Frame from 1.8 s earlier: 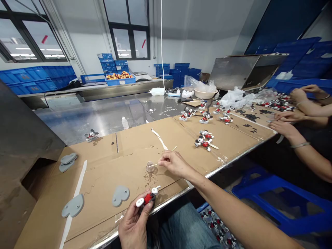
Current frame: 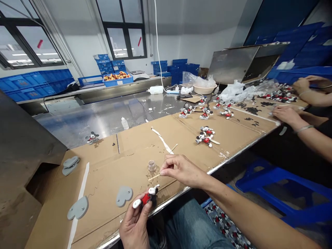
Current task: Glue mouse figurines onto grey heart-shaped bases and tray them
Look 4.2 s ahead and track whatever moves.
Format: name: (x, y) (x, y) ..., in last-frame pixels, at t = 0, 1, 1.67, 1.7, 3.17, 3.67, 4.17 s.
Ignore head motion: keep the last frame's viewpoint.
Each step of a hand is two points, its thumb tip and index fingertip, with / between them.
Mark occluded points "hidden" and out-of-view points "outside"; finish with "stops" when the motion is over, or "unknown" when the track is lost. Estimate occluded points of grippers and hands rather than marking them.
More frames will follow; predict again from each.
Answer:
black, red and white mouse figurine: (146, 199) (146, 199) (145, 199) (146, 199) hidden hidden (114, 239)
thin wooden glue stick: (157, 176) (161, 183) (159, 162) (159, 161) (147, 174) (157, 165) (133, 192)
right hand: (160, 172)/(161, 175) (162, 181)/(164, 186) (162, 161)/(162, 165) (162, 160)/(162, 164) (151, 172)/(150, 177) (162, 163)/(162, 167) (138, 188)/(138, 194)

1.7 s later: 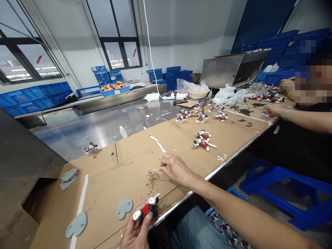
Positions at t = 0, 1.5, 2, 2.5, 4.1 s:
black, red and white mouse figurine: (146, 209) hidden hidden outside hidden
thin wooden glue stick: (158, 169) (146, 183) (156, 173) (133, 203) (149, 178)
right hand: (161, 167)/(161, 171) (150, 180)/(150, 186) (161, 170)/(161, 175) (138, 198)/(138, 205) (152, 176)/(153, 182)

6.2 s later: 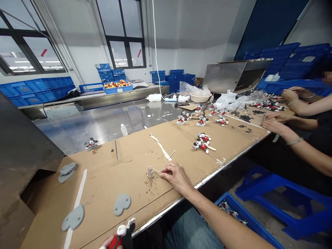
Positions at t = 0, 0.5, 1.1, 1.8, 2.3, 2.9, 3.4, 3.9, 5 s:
black, red and white mouse figurine: hidden outside outside (115, 229) (115, 206) (118, 199) (120, 199) stops
right hand: (160, 174)/(161, 173) (147, 217)/(147, 232) (131, 242)/(133, 231) (126, 219)/(122, 205) (120, 215)/(126, 201) (122, 200)/(128, 198) (125, 197)/(129, 201) (129, 195)/(131, 200) (132, 195)/(130, 199)

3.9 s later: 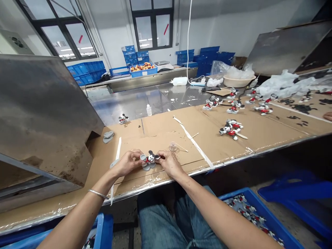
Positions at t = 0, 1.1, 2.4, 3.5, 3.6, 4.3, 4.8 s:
right hand: (156, 159)/(157, 162) (158, 159)/(157, 161) (150, 163)/(153, 163) (154, 159)/(153, 155) (155, 159)/(152, 155) (153, 159)/(153, 149) (152, 159)/(153, 150)

